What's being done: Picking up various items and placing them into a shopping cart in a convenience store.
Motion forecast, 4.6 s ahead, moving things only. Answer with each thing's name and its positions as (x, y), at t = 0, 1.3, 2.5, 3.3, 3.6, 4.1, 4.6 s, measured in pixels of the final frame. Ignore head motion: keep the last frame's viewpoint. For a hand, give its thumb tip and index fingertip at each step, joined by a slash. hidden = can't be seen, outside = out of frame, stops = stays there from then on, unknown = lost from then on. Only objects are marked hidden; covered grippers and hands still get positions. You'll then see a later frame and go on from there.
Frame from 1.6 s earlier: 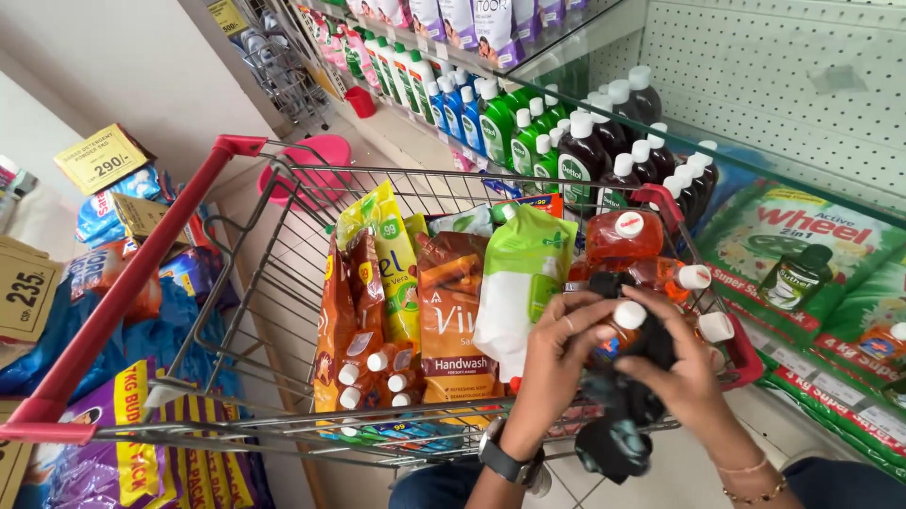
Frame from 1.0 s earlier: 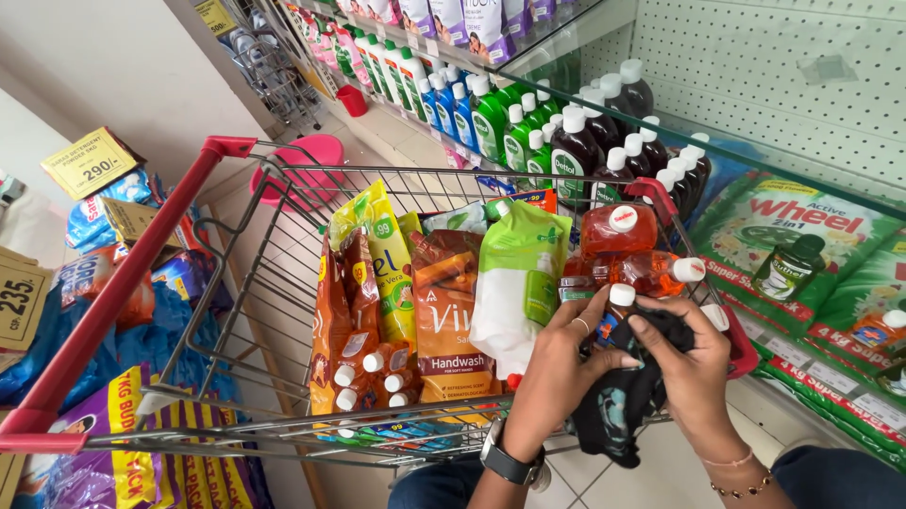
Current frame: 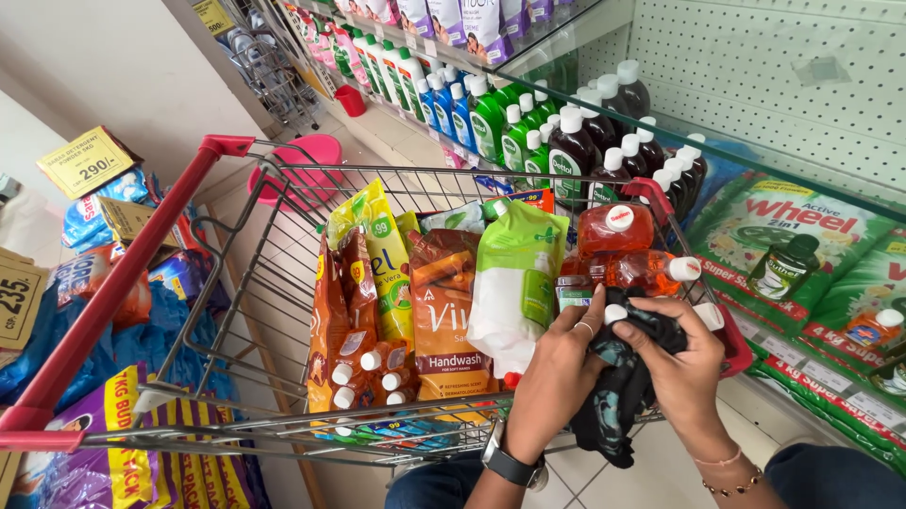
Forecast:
black patterned cloth: (620, 385) (611, 388) (586, 355) stops
small orange antiseptic bottle: (612, 325) (578, 322) (603, 308) (838, 345) (831, 321) (840, 304) hidden
left hand: (599, 365)/(604, 285) (563, 304)/(569, 293) (576, 311)/(570, 261) (804, 351)/(819, 324) (796, 323)/(812, 307) (823, 318)/(822, 309) (819, 337)/(837, 286)
right hand: (621, 326)/(636, 303) (599, 363)/(607, 302) (634, 315)/(629, 271) (828, 359)/(838, 323) (816, 334)/(824, 308) (827, 344)/(836, 304) (841, 299)/(848, 275)

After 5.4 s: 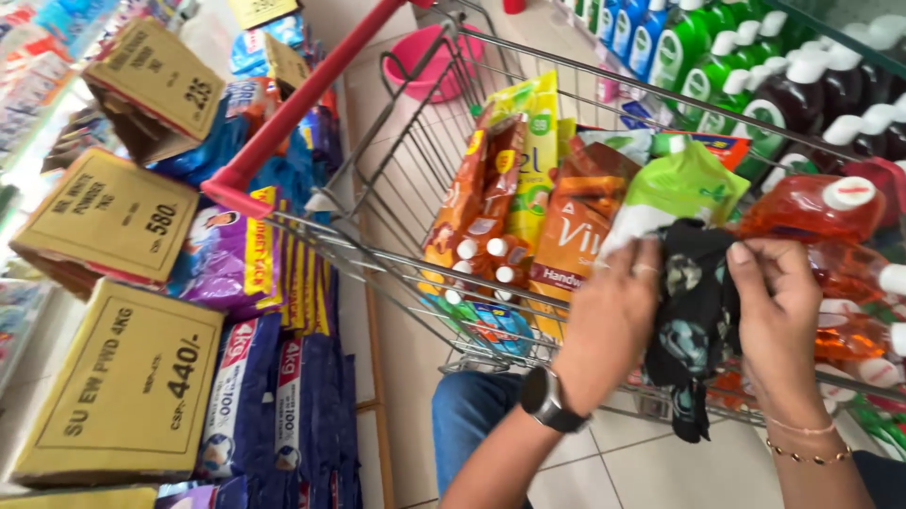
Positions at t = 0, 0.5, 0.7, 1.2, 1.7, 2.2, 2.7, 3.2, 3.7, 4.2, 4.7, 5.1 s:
black patterned cloth: (691, 311) (599, 254) (627, 249) (738, 308) (772, 354) (771, 327) (790, 346) (781, 344) (767, 347) (752, 325) stops
small orange antiseptic bottle: (507, 250) (572, 254) (606, 255) (728, 261) (759, 271) (765, 292) (772, 314) (759, 296) (748, 279) (787, 285) outside outside
left hand: (633, 286)/(642, 238) (529, 242)/(529, 238) (537, 218)/(529, 214) (730, 275)/(741, 237) (765, 270)/(727, 216) (736, 319)/(781, 274) (757, 302)/(775, 281) (766, 342)/(784, 279) (741, 270)/(733, 230) (763, 282)/(768, 237) outside outside
right hand: (735, 251)/(736, 255) (634, 191)/(644, 184) (693, 197)/(693, 186) (723, 309)/(763, 235) (768, 331)/(796, 285) (789, 308)/(797, 277) (797, 330)/(798, 303) (801, 311)/(811, 303) (761, 310)/(822, 254) (772, 321)/(841, 269) outside outside

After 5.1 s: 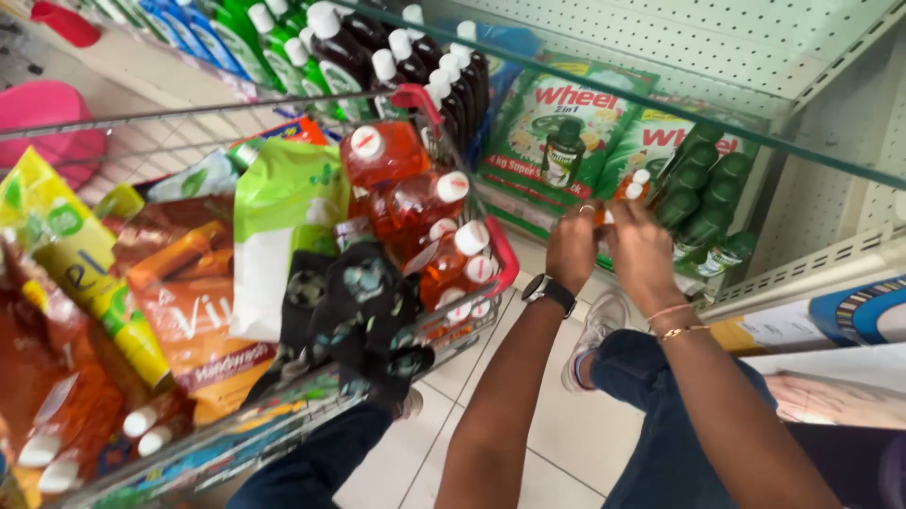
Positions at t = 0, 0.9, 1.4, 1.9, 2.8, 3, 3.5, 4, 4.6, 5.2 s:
black patterned cloth: (351, 314) (351, 314) (351, 314) (351, 314) (214, 337) (212, 342) (196, 337) (319, 282) (357, 261) (397, 242)
small orange antiseptic bottle: (600, 218) (625, 193) (624, 191) (632, 188) stops
small orange antiseptic bottle: (57, 421) (57, 421) (57, 421) (57, 421) hidden hidden hidden (166, 309) (259, 281) (285, 289)
left hand: (600, 228)/(601, 205) (615, 202)/(606, 167) (622, 203)/(610, 171) (536, 274)/(524, 200) (135, 370)/(118, 359) (123, 356)/(127, 355) (94, 346)/(65, 330) (215, 262)/(201, 244) (312, 281)/(271, 244) (317, 298)/(288, 262)
right hand: (611, 234)/(610, 205) (623, 231)/(623, 192) (624, 232)/(627, 193) (535, 208)/(533, 191) (167, 269)/(194, 251) (148, 279)/(168, 262) (163, 270)/(173, 247) (312, 268)/(297, 209) (350, 245)/(339, 212) (412, 225)/(405, 201)

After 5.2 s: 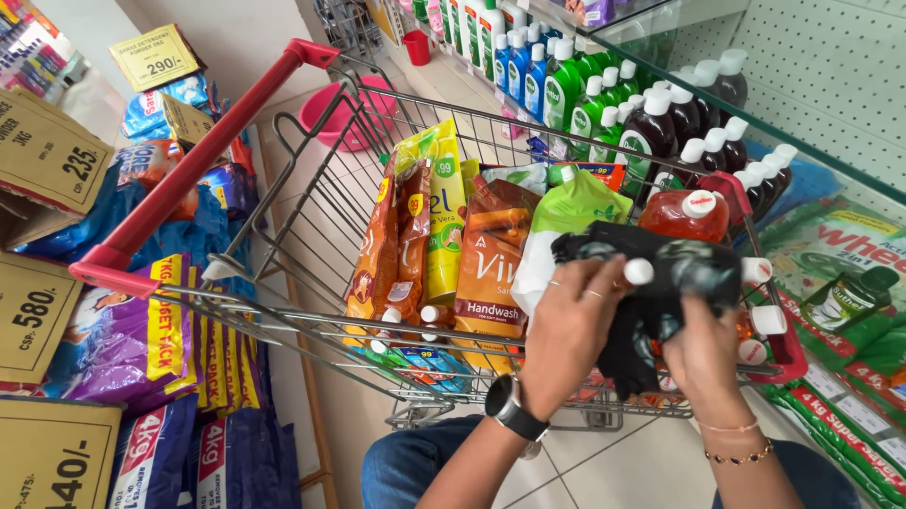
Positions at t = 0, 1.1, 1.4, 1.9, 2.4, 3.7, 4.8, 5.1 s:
black patterned cloth: (654, 290) (625, 318) (625, 302) stops
small orange antiseptic bottle: (626, 279) (595, 277) (593, 275) (900, 353) outside (886, 373) outside hidden
left hand: (613, 298)/(616, 260) (612, 288)/(593, 262) (597, 284)/(585, 238) (855, 361)/outside (876, 385)/(895, 374) (848, 373)/(857, 358) (763, 372)/(797, 312) (632, 336)/(619, 307)
right hand: (674, 283)/(681, 261) (626, 331)/(624, 276) (636, 334)/(665, 252) (830, 366)/(882, 329) (875, 403)/(900, 387) (833, 417)/(853, 388) (762, 338)/(788, 300) (648, 316)/(667, 274)

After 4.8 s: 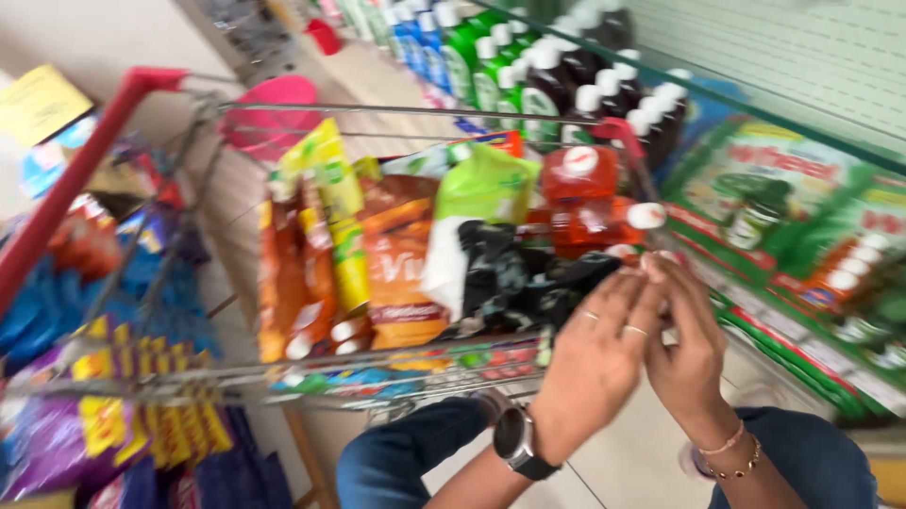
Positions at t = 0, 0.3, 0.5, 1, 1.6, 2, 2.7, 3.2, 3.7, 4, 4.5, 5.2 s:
black patterned cloth: (521, 286) (521, 286) (510, 283) (401, 299) (441, 286) (475, 268) (474, 278) (467, 280) (497, 281) (488, 299) stops
small orange antiseptic bottle: hidden hidden hidden hidden hidden (365, 275) (395, 254) (423, 274) (448, 292) (465, 278) (456, 291) (464, 294)
left hand: (637, 337)/(652, 275) (518, 324)/(503, 298) (506, 322)/(503, 296) (339, 294)/(339, 291) (331, 282)/(328, 274) (377, 283)/(369, 272) (424, 258)/(407, 223) (458, 288)/(439, 269) (474, 299)/(462, 287) (464, 294)/(451, 268) (475, 299)/(466, 282) (479, 304)/(473, 272)
right hand: (640, 301)/(652, 261) (543, 297)/(552, 253) (544, 283)/(563, 279) (385, 230)/(377, 235) (444, 219)/(447, 218) (505, 216)/(506, 208) (499, 234)/(480, 226) (484, 280)/(446, 257) (539, 255)/(533, 242) (532, 270)/(524, 249) (506, 290)/(507, 261) (507, 321)/(516, 284)

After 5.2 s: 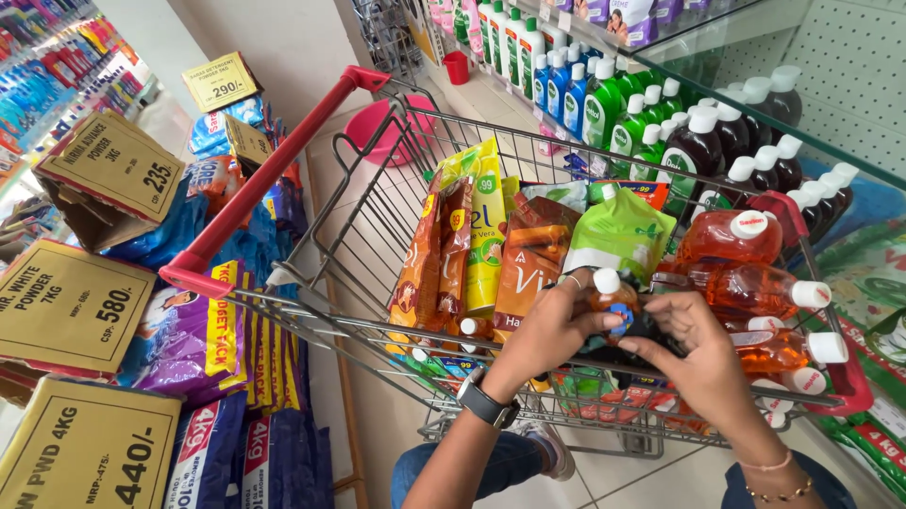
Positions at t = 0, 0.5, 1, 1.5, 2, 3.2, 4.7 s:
black patterned cloth: (634, 336) (634, 336) (634, 336) (634, 336) (634, 336) (634, 336) (644, 300)
small orange antiseptic bottle: (614, 304) (620, 296) (635, 295) (883, 397) outside outside hidden
left hand: (617, 320)/(613, 288) (624, 335)/(608, 259) (614, 314)/(610, 256) (824, 403)/(875, 352) outside (891, 408)/(893, 401) (641, 370)/(646, 317)
right hand: (630, 345)/(647, 312) (642, 332)/(645, 303) (653, 316)/(670, 279) (852, 412)/outside outside (878, 450)/outside (665, 332)/(683, 319)

